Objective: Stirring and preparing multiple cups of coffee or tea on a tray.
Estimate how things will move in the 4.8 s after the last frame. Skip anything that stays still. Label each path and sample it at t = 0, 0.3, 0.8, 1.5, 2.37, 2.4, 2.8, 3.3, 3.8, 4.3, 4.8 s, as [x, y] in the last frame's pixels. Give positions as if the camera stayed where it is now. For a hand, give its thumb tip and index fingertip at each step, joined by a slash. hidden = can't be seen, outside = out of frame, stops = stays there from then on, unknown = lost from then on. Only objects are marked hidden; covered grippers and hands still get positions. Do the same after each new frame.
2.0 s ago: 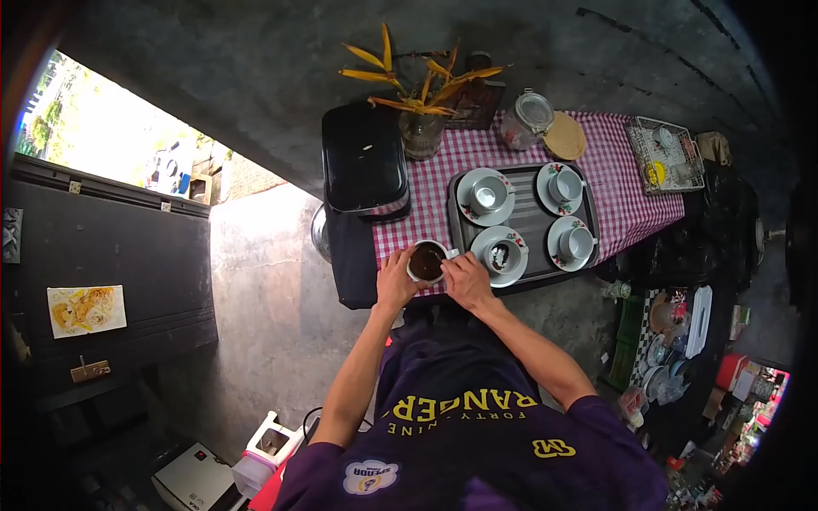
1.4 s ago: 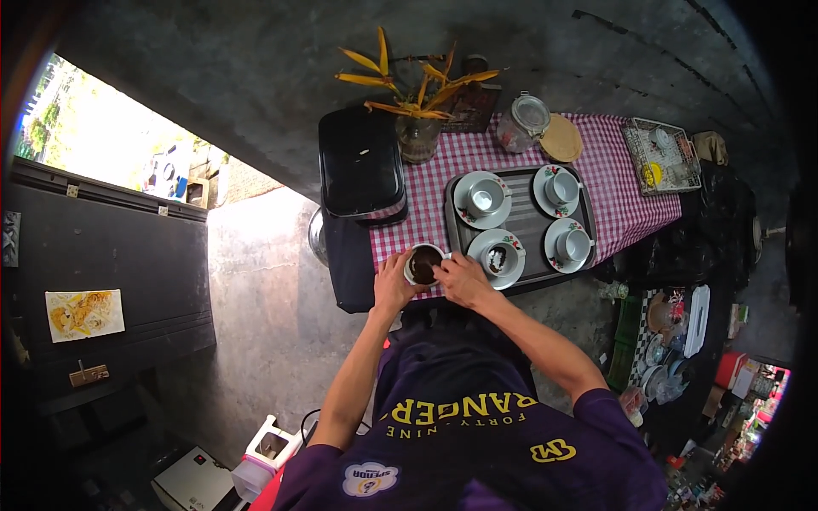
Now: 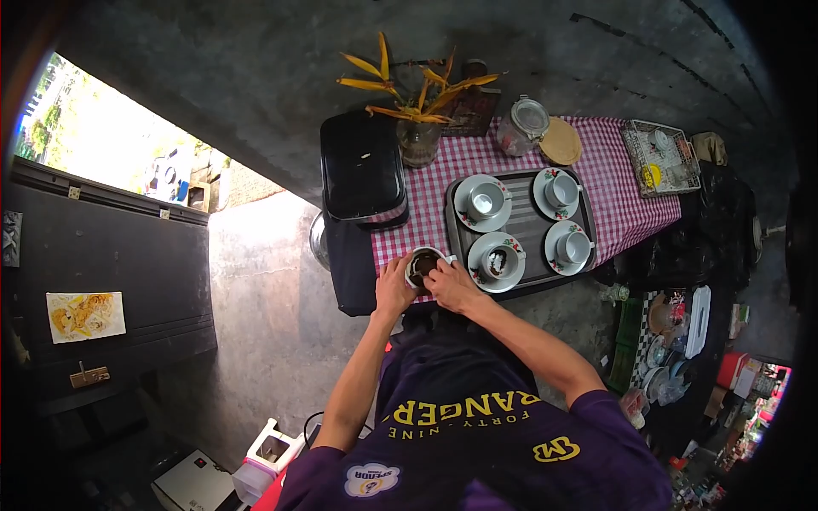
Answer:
metal teaspoon: hidden hidden [439, 262] hidden hidden hidden [436, 277] [434, 270] [433, 269] [452, 276] [451, 275]
right hand: [436, 291]/[430, 281] [440, 277]/[431, 263] [441, 280]/[441, 270] [440, 291]/[429, 281] [441, 276]/[442, 269] [439, 275]/[441, 268] [444, 294]/[441, 289] [440, 281]/[444, 281] [437, 277]/[438, 275] [459, 273]/[458, 277] [458, 274]/[455, 277]

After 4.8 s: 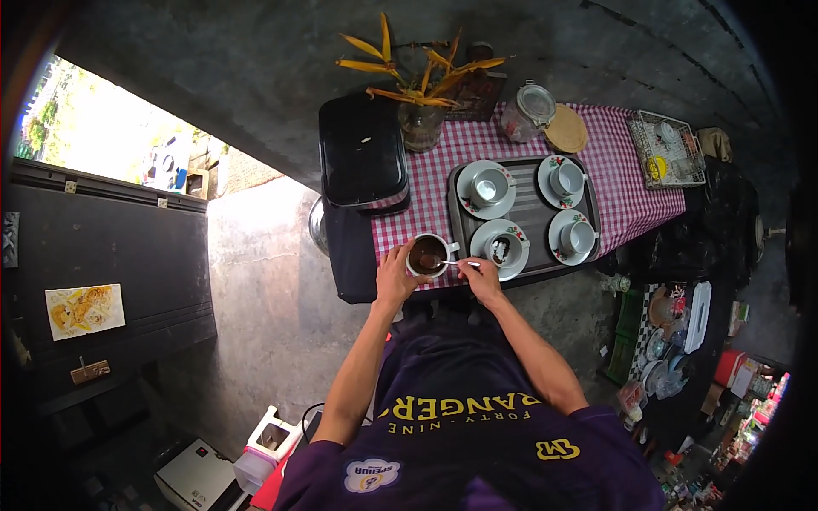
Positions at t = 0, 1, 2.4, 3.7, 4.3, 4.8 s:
metal teaspoon: [452, 263] [451, 263] [432, 263] [515, 251] stops
left hand: [427, 281]/[412, 239] [429, 281]/[410, 239] [419, 280]/[400, 239] [487, 275]/[471, 247] [495, 275]/[486, 238] [495, 273]/[485, 237]
right hand: [460, 263]/[457, 265] [459, 263]/[455, 266] [432, 263]/[430, 268] [527, 251]/[522, 254] stops

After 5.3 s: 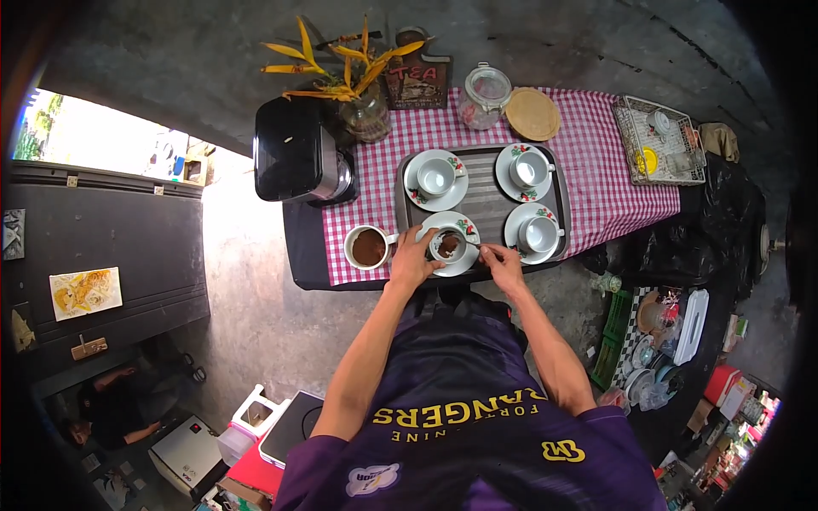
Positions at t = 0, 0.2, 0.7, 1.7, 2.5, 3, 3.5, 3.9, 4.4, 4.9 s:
metal teaspoon: [469, 243] [470, 242] [470, 241] [427, 238] [403, 242] [388, 243] [401, 246] stops
left hand: [444, 267]/[436, 229] [442, 267]/[435, 229] [442, 267]/[436, 228] [390, 260]/[367, 227] [377, 266]/[357, 229] stops
right hand: [482, 247]/[479, 246] [482, 245]/[479, 245] [481, 245]/[479, 243] [446, 238]/[441, 241] [380, 259]/[378, 250] [389, 252]/[391, 243] [405, 243]/[408, 248] [410, 237]/[411, 248] [408, 242]/[409, 249] [406, 245]/[407, 246]

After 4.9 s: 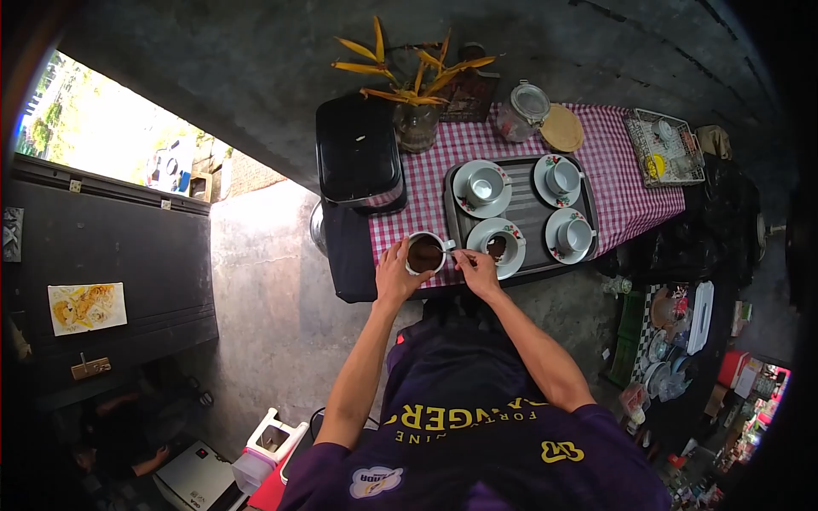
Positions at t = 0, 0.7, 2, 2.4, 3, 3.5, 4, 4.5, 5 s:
metal teaspoon: [451, 252] [454, 253] [510, 255] [511, 253] [514, 248] [511, 196] [496, 190] stops
left hand: [432, 275]/[404, 237] [431, 275]/[406, 235] [486, 269]/[481, 236] [487, 271]/[481, 239] [487, 271]/[481, 238] [484, 226]/[470, 200] [478, 212]/[463, 176] stops
right hand: [458, 252]/[455, 254] [463, 250]/[460, 259] [526, 256]/[518, 258] [524, 253]/[517, 255] [529, 248]/[521, 252] [528, 195]/[518, 201] [507, 187]/[501, 193] stops

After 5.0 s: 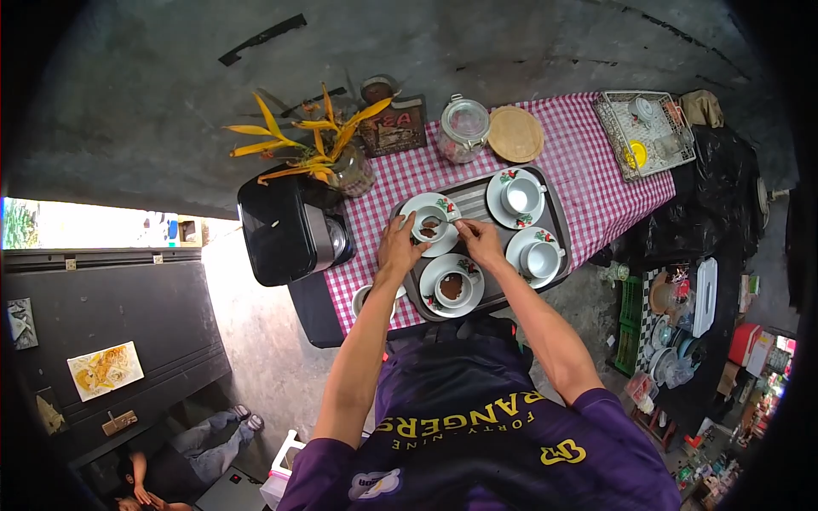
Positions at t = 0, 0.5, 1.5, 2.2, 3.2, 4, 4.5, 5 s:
white mug of coffee powder: [367, 301] [367, 301] [367, 301] [381, 295] stops
metal teaspoon: [447, 222] [447, 222] [450, 224] [426, 280] [394, 294] [407, 293] [411, 295] [435, 258]
left hand: [428, 246]/[413, 211] [430, 245]/[414, 213] [417, 267]/[400, 238] [398, 301]/[377, 271] [387, 321]/[364, 285] [387, 321]/[364, 285] [387, 320]/[364, 285] [393, 303]/[366, 269]
right hand: [457, 223]/[455, 223] [456, 225]/[457, 223] [460, 229]/[458, 228] [433, 281]/[430, 282] [396, 300]/[397, 290] [413, 290]/[417, 298] [418, 291]/[419, 299] [446, 254]/[441, 262]

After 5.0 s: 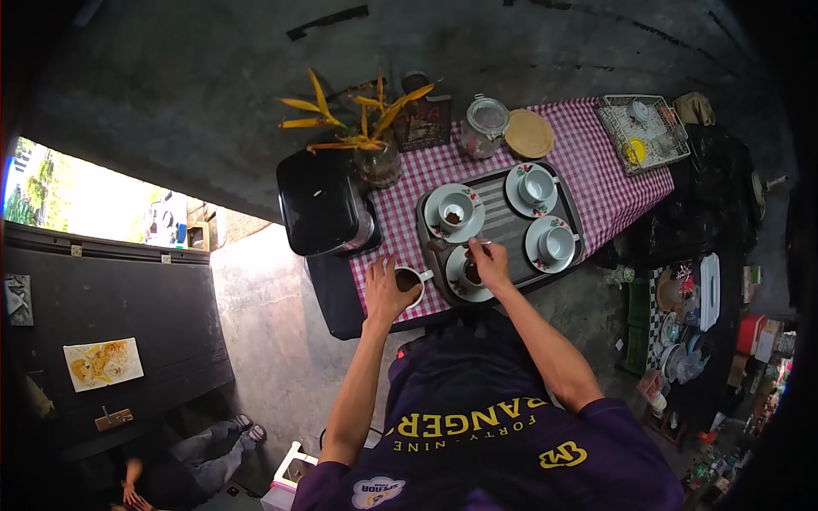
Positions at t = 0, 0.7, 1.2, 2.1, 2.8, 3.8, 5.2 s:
metal teaspoon: [460, 243] [472, 213] [473, 211] [473, 211] [474, 210] [458, 235] [431, 284]
left hand: [418, 289]/[392, 256] [451, 236]/[432, 204] [456, 235]/[439, 201] [455, 235]/[439, 203] [455, 236]/[440, 203] [422, 273]/[400, 246] [414, 307]/[391, 266]
right hand: [471, 238]/[465, 248] [485, 211]/[481, 216] [484, 213]/[481, 215] [485, 213]/[481, 213] [484, 214]/[481, 210] [472, 240]/[468, 238] [439, 278]/[442, 288]

